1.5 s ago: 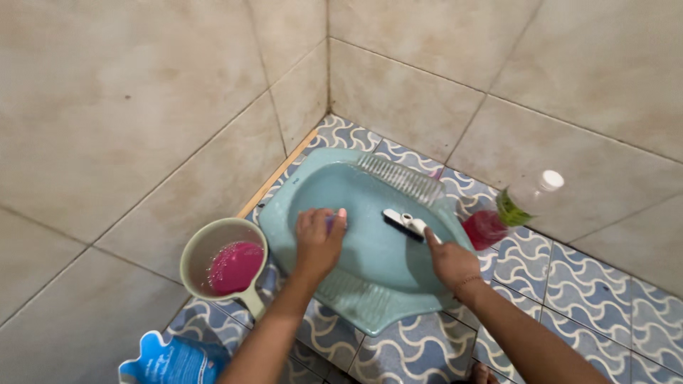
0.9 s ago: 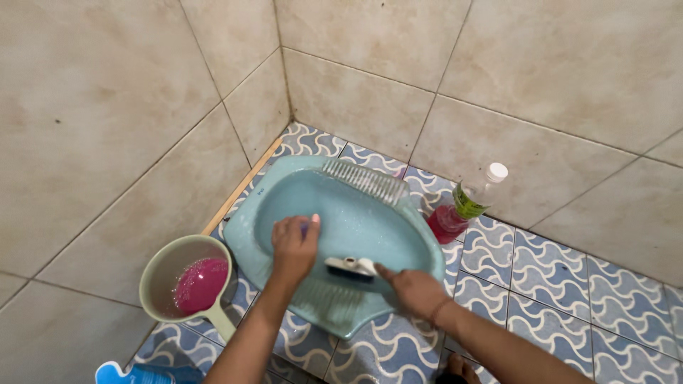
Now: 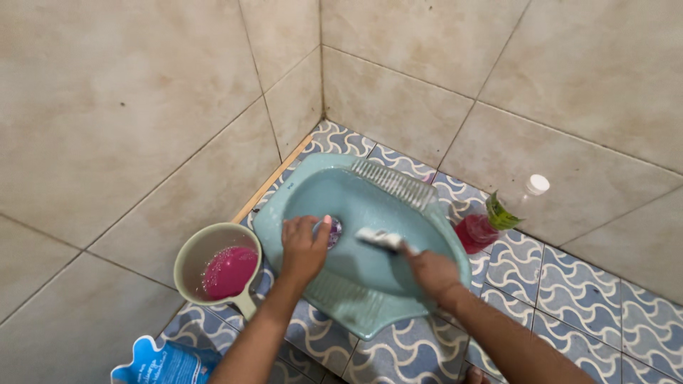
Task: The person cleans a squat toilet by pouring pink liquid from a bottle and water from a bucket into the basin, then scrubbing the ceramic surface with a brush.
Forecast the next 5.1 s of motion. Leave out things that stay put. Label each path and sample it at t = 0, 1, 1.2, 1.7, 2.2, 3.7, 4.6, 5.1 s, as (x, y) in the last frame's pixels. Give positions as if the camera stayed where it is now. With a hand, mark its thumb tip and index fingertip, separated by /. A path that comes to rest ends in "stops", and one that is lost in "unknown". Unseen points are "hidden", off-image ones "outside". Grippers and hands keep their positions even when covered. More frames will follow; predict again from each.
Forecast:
white scrub brush with black bristles: (386, 242) (432, 182) (380, 178) (386, 177) (399, 182) (291, 200) (319, 157) (306, 171)
left hand: (329, 226)/(319, 222) (330, 223)/(320, 221) (327, 222)/(317, 220) (312, 218)/(302, 215) (322, 214)/(311, 211) (260, 210)/(256, 212) (263, 205)/(254, 208) (261, 205)/(253, 207)
right hand: (420, 264)/(402, 240) (433, 210)/(436, 184) (393, 212)/(390, 186) (399, 208)/(393, 185) (413, 217)/(409, 187) (319, 235)/(303, 204) (323, 171)/(324, 165) (327, 187)/(312, 174)

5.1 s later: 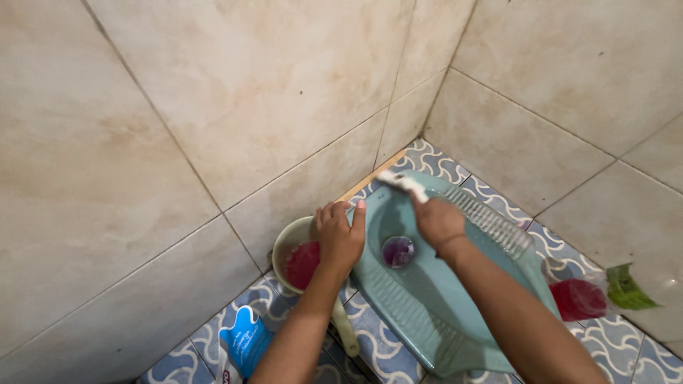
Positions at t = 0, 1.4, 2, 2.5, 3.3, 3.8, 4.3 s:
white scrub brush with black bristles: (404, 185) (439, 180) (495, 200) (521, 214) (398, 184) (378, 199) (370, 209)
left hand: (362, 206)/(350, 206) (367, 210)/(354, 208) (375, 210)/(362, 209) (381, 212)/(367, 211) (366, 206)/(354, 206) (354, 207)/(341, 205) (351, 207)/(337, 206)
right hand: (423, 205)/(409, 188) (443, 203)/(442, 185) (487, 210)/(492, 211) (516, 220)/(516, 234) (417, 205)/(406, 189) (408, 213)/(387, 199) (405, 229)/(382, 209)

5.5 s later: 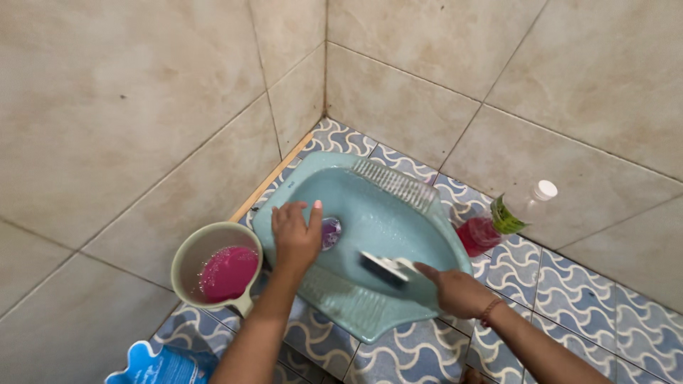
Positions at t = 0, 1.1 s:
white scrub brush with black bristles: (393, 269) (427, 208)
left hand: (319, 209)/(305, 206) (343, 220)/(330, 216)
right hand: (445, 297)/(416, 262) (462, 257)/(447, 223)

